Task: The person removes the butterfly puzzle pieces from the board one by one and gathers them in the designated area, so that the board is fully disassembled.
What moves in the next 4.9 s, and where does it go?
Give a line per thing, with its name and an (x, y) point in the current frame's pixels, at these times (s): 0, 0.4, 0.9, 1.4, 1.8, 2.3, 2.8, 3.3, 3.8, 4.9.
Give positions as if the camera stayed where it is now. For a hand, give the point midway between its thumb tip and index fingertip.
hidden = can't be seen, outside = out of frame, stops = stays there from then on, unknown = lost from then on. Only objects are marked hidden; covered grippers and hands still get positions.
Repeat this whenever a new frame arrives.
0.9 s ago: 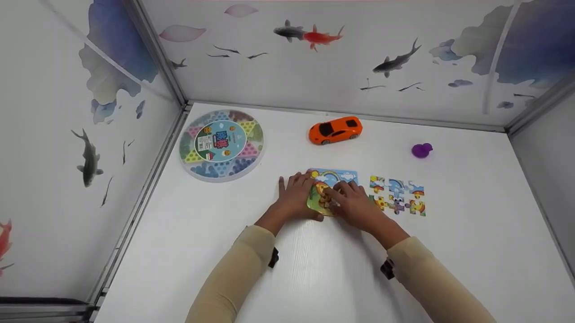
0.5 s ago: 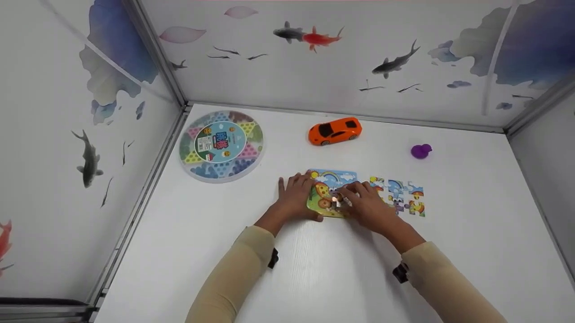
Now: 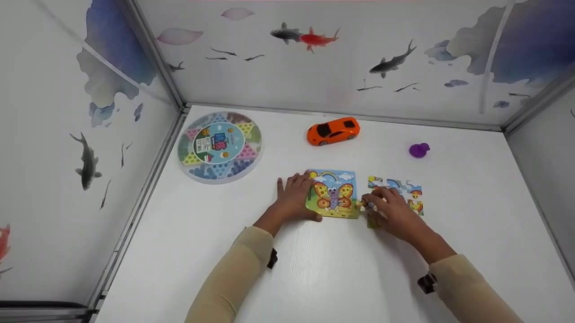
yellow and purple butterfly-tail puzzle piece: (363, 205) (386, 217) (393, 222) (393, 222) (392, 222) (392, 221) (394, 222) (397, 222) stops
right hand: (368, 207) (388, 216) (396, 225) (396, 227) (396, 227) (390, 224) (361, 209) (346, 206) (344, 205) (342, 207)

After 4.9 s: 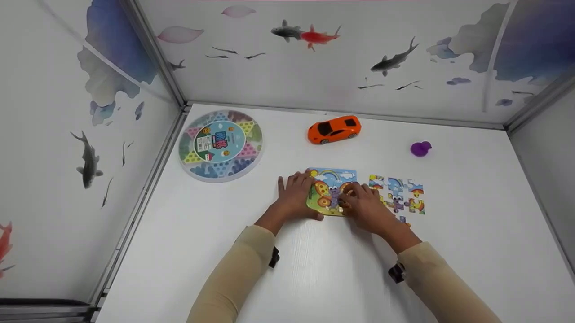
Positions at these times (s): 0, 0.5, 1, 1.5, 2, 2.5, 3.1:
green and orange corner puzzle piece: (347, 205) (346, 205) (347, 204) (364, 207) (390, 215) (414, 222) (419, 225)
right hand: (343, 206) (342, 206) (348, 207) (364, 211) (387, 216) (409, 224) (415, 229)

